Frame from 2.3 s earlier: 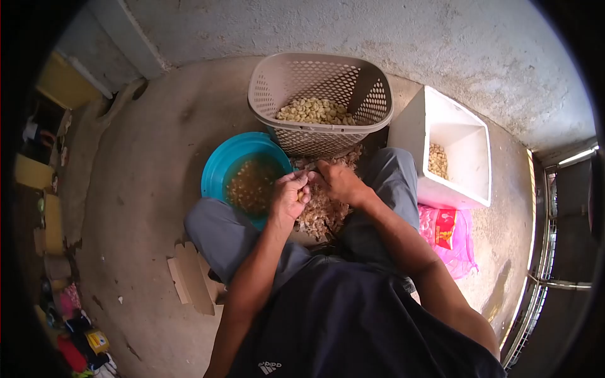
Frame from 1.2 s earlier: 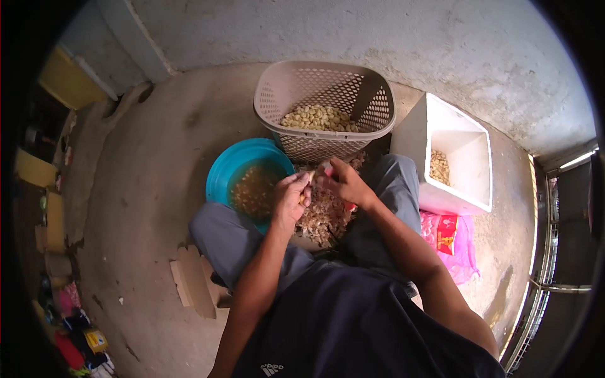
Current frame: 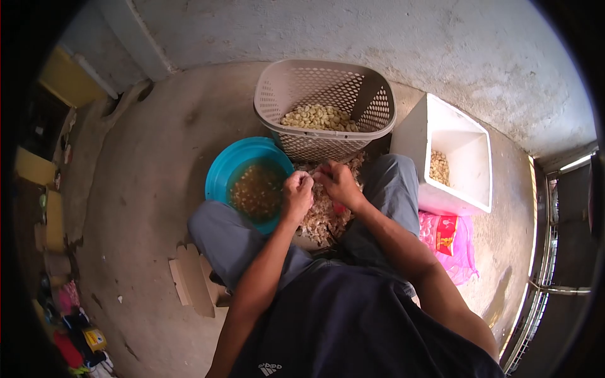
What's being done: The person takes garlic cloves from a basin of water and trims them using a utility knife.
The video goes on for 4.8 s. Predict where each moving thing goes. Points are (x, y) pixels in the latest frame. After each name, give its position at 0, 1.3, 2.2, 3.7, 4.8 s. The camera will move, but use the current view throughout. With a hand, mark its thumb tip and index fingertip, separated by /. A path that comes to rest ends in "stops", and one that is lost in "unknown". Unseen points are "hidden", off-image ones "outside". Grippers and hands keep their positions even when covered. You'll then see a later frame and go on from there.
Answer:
red utility knife: (337, 202) (332, 199) (345, 197) hidden (352, 199)
garlic clove: (308, 177) (317, 172) (322, 173) (309, 174) (315, 174)
left hand: (311, 177)/(312, 179) (318, 173)/(314, 177) (317, 174)/(319, 184) (305, 166)/(312, 181) (312, 172)/(316, 176)

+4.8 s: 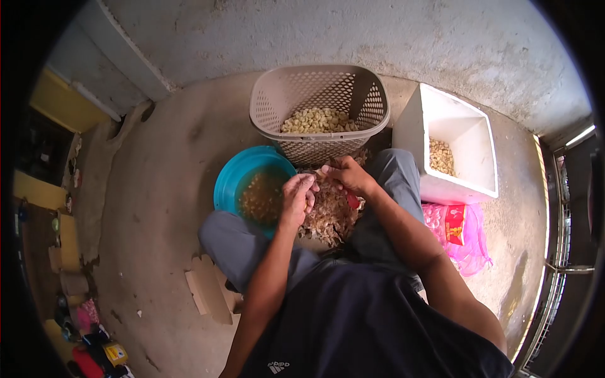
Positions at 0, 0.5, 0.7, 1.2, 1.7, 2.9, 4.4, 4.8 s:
red utility knife: (351, 198) (349, 201) (346, 200) (339, 203) (331, 207) (326, 203) (312, 177) (325, 188)
left hand: (310, 175)/(314, 178) (310, 181)/(311, 182) (310, 180)/(312, 182) (310, 180)/(312, 182) (303, 180)/(302, 185) (307, 178)/(312, 184) (310, 179)/(311, 177) (306, 182)/(307, 182)
right hand: (322, 168)/(327, 178) (317, 181)/(325, 184) (315, 178)/(322, 177) (317, 182)/(321, 177) (310, 182)/(312, 184) (310, 172)/(307, 174) (314, 179)/(311, 171) (312, 183)/(309, 178)

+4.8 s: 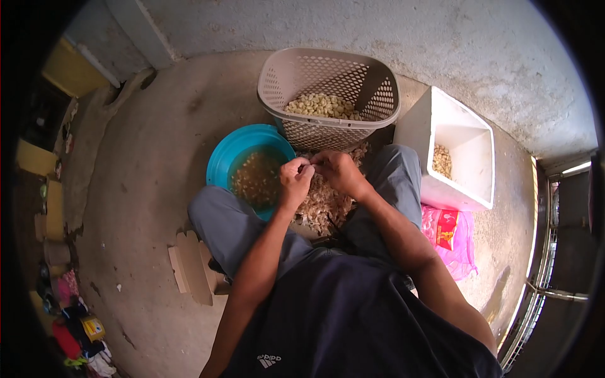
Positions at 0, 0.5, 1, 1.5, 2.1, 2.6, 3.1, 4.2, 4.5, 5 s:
red utility knife: (329, 174) (343, 190) (336, 189) (352, 178) (349, 183) (348, 187) (343, 190) (338, 183) (318, 161) (316, 162)
garlic clove: (308, 164) (310, 162) (315, 160) (330, 152) hidden hidden hidden hidden hidden hidden
left hand: (310, 165)/(311, 166) (306, 162)/(308, 164) (306, 163)/(309, 166) (320, 178)/(321, 172) (282, 149)/(308, 152) (313, 159)/(314, 160) (308, 158)/(311, 157) stops
right hand: (317, 167)/(314, 161) (310, 159)/(310, 160) (321, 148)/(319, 155) (335, 139)/(331, 141) (306, 190)/(298, 176) (322, 161)/(321, 160) (317, 160)/(317, 163) (324, 160)/(323, 157) (315, 164)/(322, 162) (311, 170)/(325, 164)

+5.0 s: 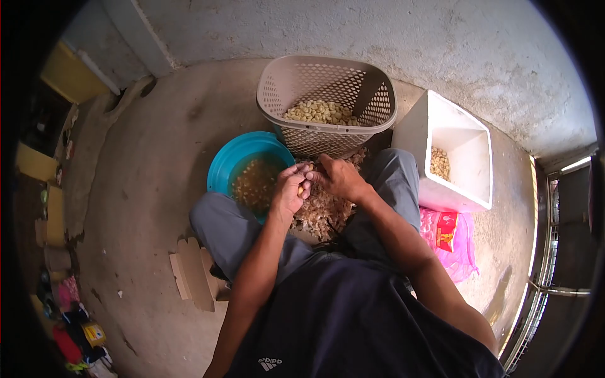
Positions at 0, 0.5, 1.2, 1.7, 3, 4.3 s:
red utility knife: (315, 167) (313, 170) hidden hidden (334, 195) hidden
left hand: (306, 168)/(308, 165) (305, 177)/(306, 170) (299, 166)/(303, 166) (313, 171)/(316, 173) (309, 169)/(311, 173) (289, 155)/(307, 161)
right hand: (310, 175)/(324, 169) (311, 176)/(321, 174) (317, 192)/(318, 184) (322, 165)/(325, 163) (317, 161)/(313, 168) (309, 193)/(303, 184)

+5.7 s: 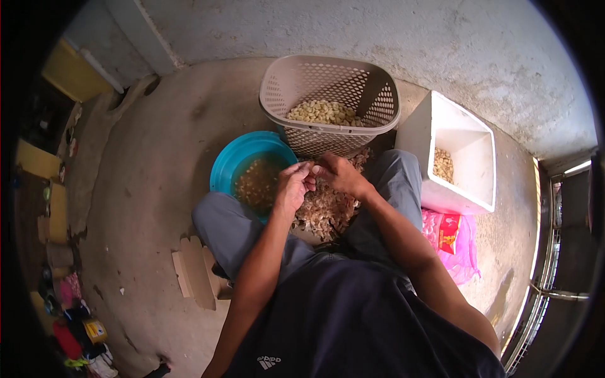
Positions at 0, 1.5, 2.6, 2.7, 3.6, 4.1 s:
left hand: (307, 164)/(312, 163) (300, 165)/(306, 166) (310, 170)/(315, 166) (309, 170)/(314, 167) (313, 173)/(316, 176) (311, 171)/(312, 173)
right hand: (317, 167)/(323, 167) (311, 188)/(320, 184) (316, 166)/(320, 167) (315, 166)/(320, 165) (317, 159)/(318, 163) (319, 161)/(316, 169)

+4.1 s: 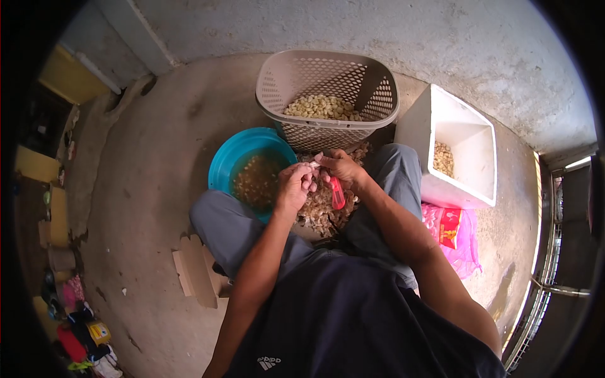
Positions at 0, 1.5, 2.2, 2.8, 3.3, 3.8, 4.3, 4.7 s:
red utility knife: (337, 191) (337, 186) (303, 188) (305, 163) (310, 171) (260, 135) hidden hidden
handful of garlic cloves: hidden hidden hidden (261, 167) (263, 155) (259, 156) (249, 152) (250, 152)
left hand: (308, 167)/(310, 169) (261, 180)/(260, 180) (282, 194)/(276, 188) (261, 156)/(261, 157) (253, 143)/(257, 143) (247, 141)/(252, 138) (237, 140)/(242, 129) (237, 138)/(242, 132)
right hand: (317, 157)/(314, 165) (318, 176)/(309, 167) (319, 190)/(313, 187) (310, 164)/(307, 159) (279, 153)/(281, 146) (252, 139)/(251, 138) (240, 131)/(242, 129) (240, 126)/(243, 127)

